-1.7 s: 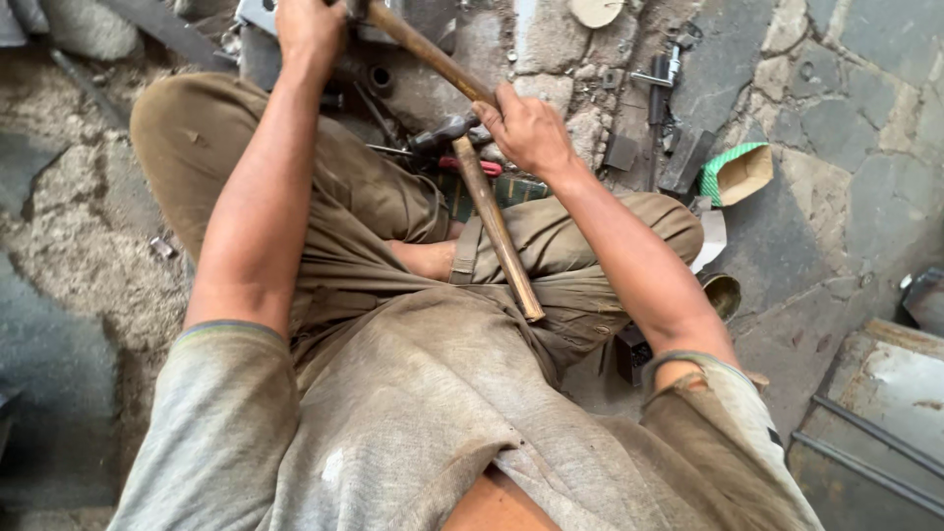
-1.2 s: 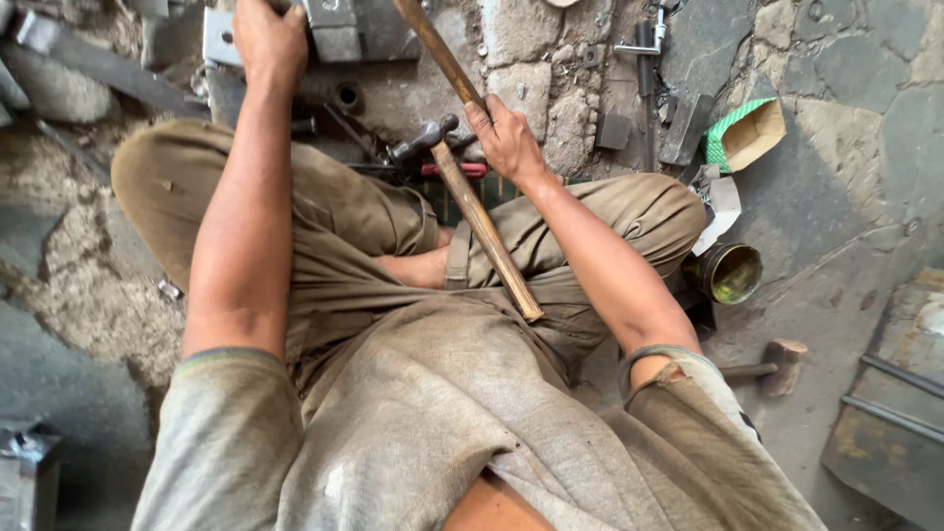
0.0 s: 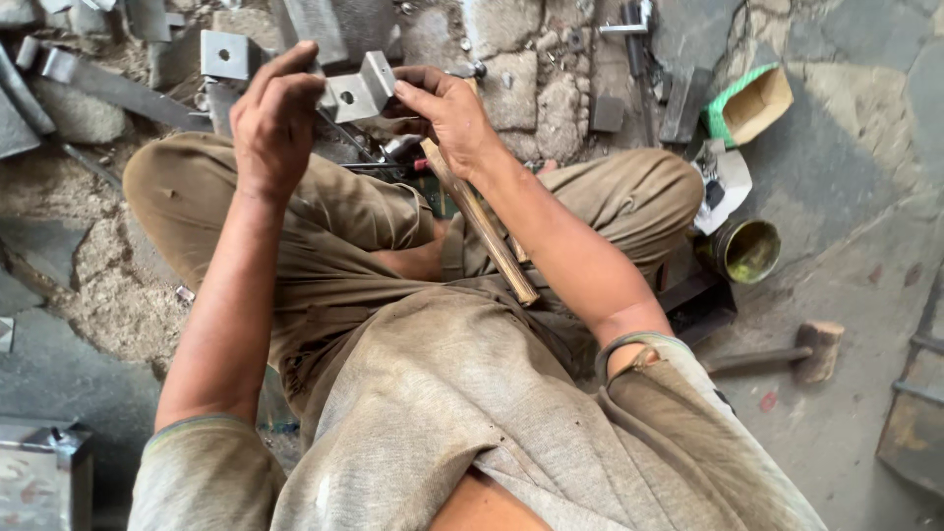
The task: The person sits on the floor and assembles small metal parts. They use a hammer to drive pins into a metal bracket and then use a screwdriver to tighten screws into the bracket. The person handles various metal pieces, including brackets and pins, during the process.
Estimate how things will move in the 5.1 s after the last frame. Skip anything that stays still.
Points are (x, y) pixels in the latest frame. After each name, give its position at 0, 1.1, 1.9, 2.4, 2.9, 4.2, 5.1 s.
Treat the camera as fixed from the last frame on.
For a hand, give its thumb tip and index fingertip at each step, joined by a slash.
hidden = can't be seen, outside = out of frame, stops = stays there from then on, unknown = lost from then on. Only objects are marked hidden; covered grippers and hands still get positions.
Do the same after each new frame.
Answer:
small ball-peen hammer: (469, 74) outside (374, 2) (383, 22) (374, 41) (505, 185) (534, 47)
bent metal bracket with hole: (358, 89) (293, 25) (293, 28) (291, 38) hidden (350, 29) hidden
left hand: (305, 81)/(313, 75) (261, 8)/(255, 40) (262, 17)/(254, 40) (263, 29)/(252, 47) (257, 23)/(245, 37) (308, 46)/(316, 50) (340, 173)/(328, 174)
right hand: (401, 86)/(390, 78) (448, 46)/outside (394, 31)/outside (410, 66)/(391, 18) (416, 86)/(398, 41) (452, 13)/outside (503, 116)/(510, 65)

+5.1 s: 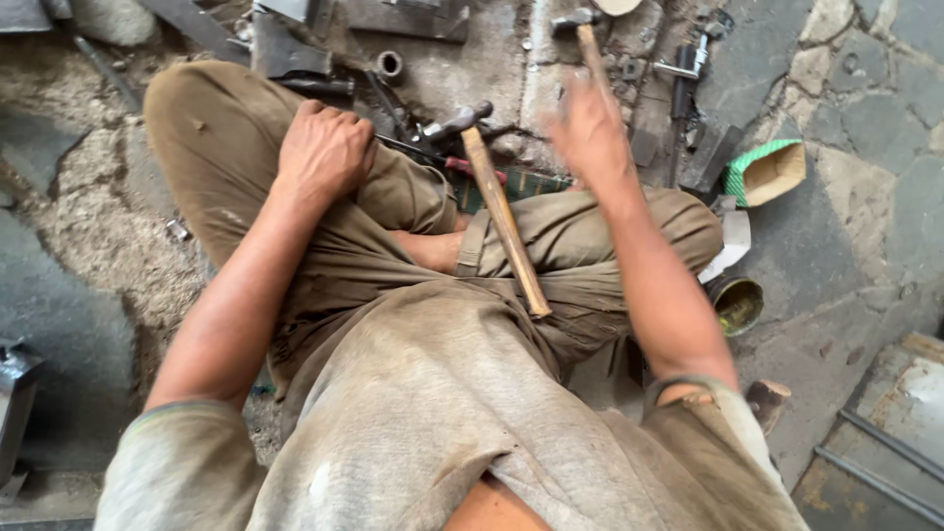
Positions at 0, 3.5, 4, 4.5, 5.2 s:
small ball-peen hammer: (593, 66) (608, 111) stops
large ball-peen hammer: (501, 211) (554, 143) (526, 95) (550, 124) (510, 191)
right hand: (542, 125)/(562, 76) (551, 135)/(535, 142) (503, 64)/(511, 67) (545, 109)/(530, 115) (474, 81)/(495, 26)

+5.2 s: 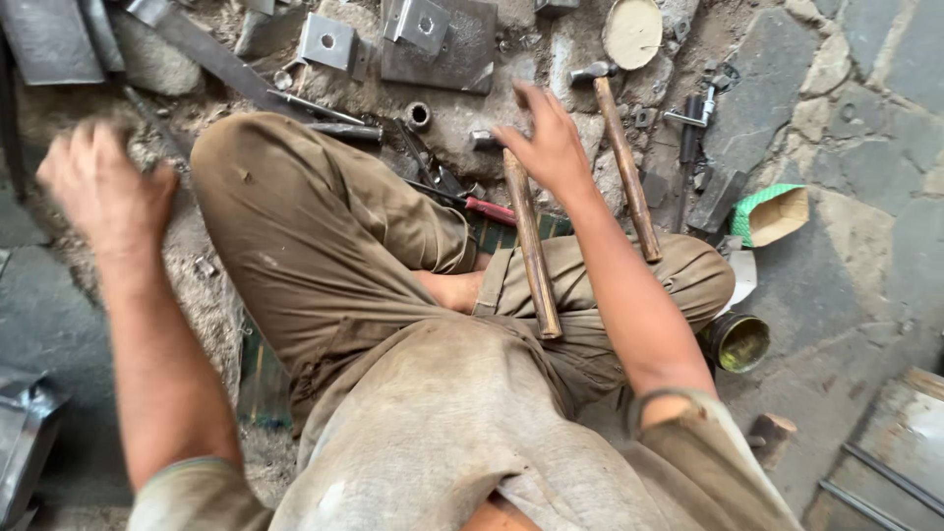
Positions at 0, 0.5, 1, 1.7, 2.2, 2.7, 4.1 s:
bent metal bracket with hole: (417, 25) (451, 24) hidden hidden hidden hidden hidden
bent metal bracket with hole: (327, 41) (351, 20) hidden hidden hidden hidden hidden
left hand: (160, 165)/(135, 135) (340, 63)/(336, 14) (408, 94)/(407, 30) (339, 96)/(329, 52) unknown
right hand: (494, 127)/(516, 77) (444, 50)/outside (493, 104)/(536, 53) (578, 138)/(573, 131) (587, 282)/(602, 268) (686, 326)/(690, 328) (725, 282)/(727, 282)

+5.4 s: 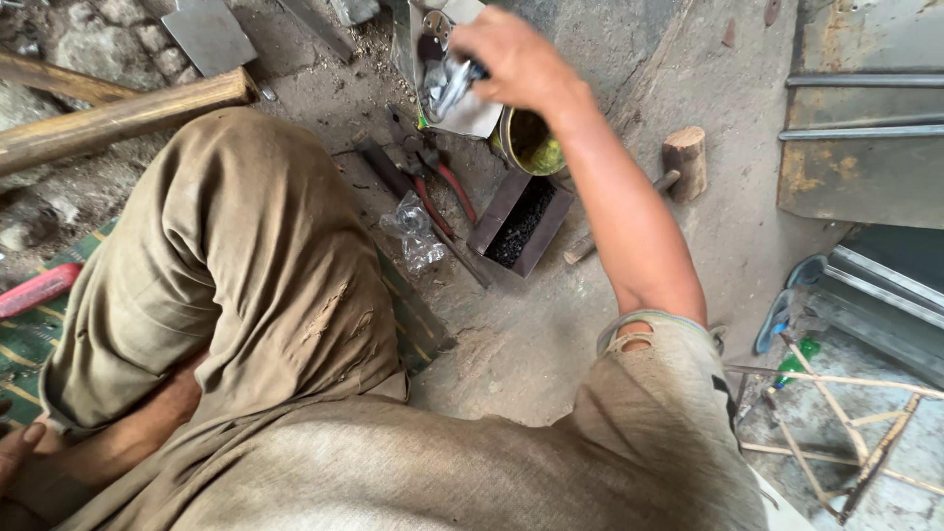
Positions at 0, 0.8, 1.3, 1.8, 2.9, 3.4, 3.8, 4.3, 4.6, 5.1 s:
chrome latch handle: (457, 86) (406, 164) (338, 137) (207, 85) outside outside outside outside outside outside
left hand: (67, 419)/(31, 412) (54, 408)/(33, 409) (43, 414)/(7, 428) (73, 390)/(40, 373) outside outside unknown
right hand: (472, 84)/(455, 58) (415, 183)/(425, 149) (476, 33)/(477, 24) (231, 98)/(206, 59) outside outside outside outside outside outside

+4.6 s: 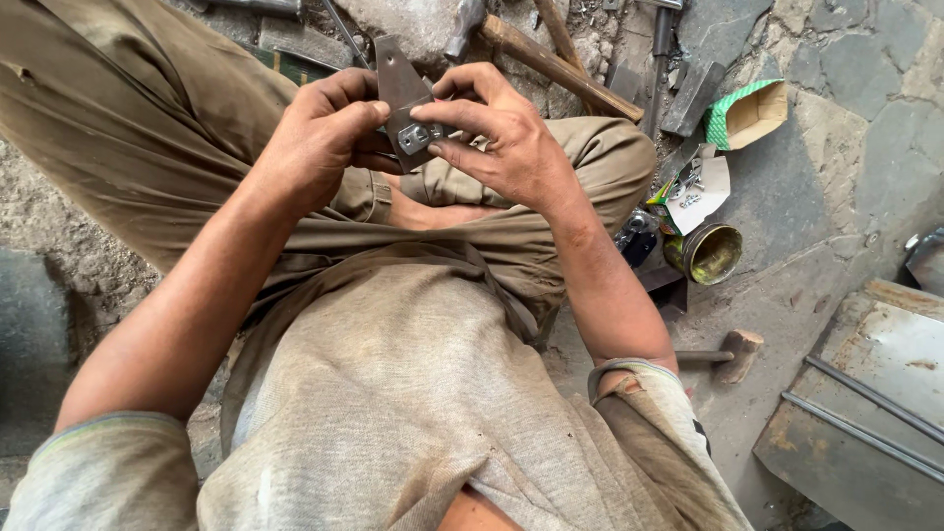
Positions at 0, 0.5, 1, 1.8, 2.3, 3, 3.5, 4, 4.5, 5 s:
chrome latch handle: (420, 137) (411, 143) (433, 131) (454, 146) (429, 153) hidden hidden hidden hidden hidden
flat tapered metal plate: (401, 97) (396, 107) (411, 102) (407, 95) (429, 149) (404, 97) outside outside (182, 4) hidden
left hand: (378, 104)/(401, 93) (382, 109)/(404, 103) (422, 139)/(408, 68) (454, 163)/(457, 96) (457, 185)/(447, 71) (398, 99)/(382, 61) outside outside outside unknown
right hand: (435, 154)/(417, 114) (419, 158)/(408, 123) (444, 143)/(433, 123) (443, 157)/(432, 126) (442, 157)/(420, 124) (417, 65)/(400, 60) unknown

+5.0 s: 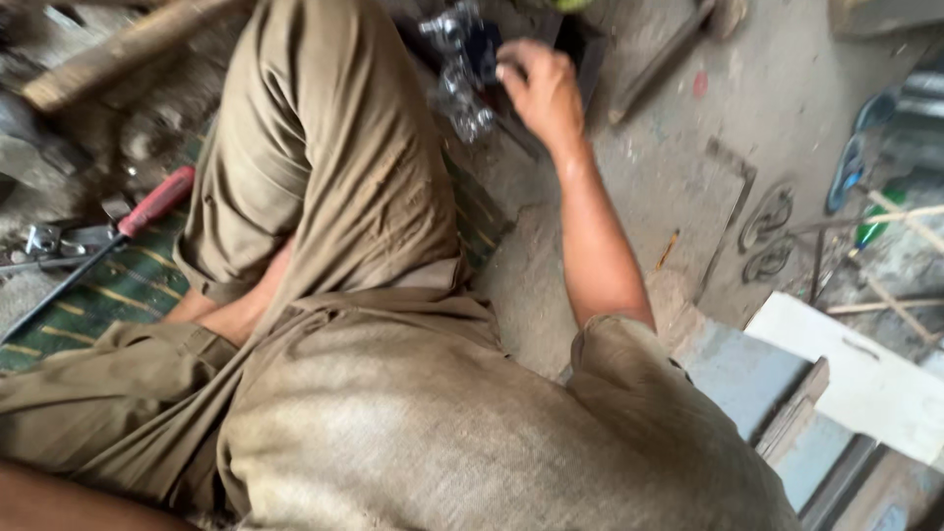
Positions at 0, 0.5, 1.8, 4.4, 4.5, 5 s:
flat tapered metal plate: hidden hidden (43, 153) hidden hidden (33, 177)
metal file with dark handle: (509, 133) hidden outside hidden outside outside
right hand: (502, 63)/(505, 49) outside unknown

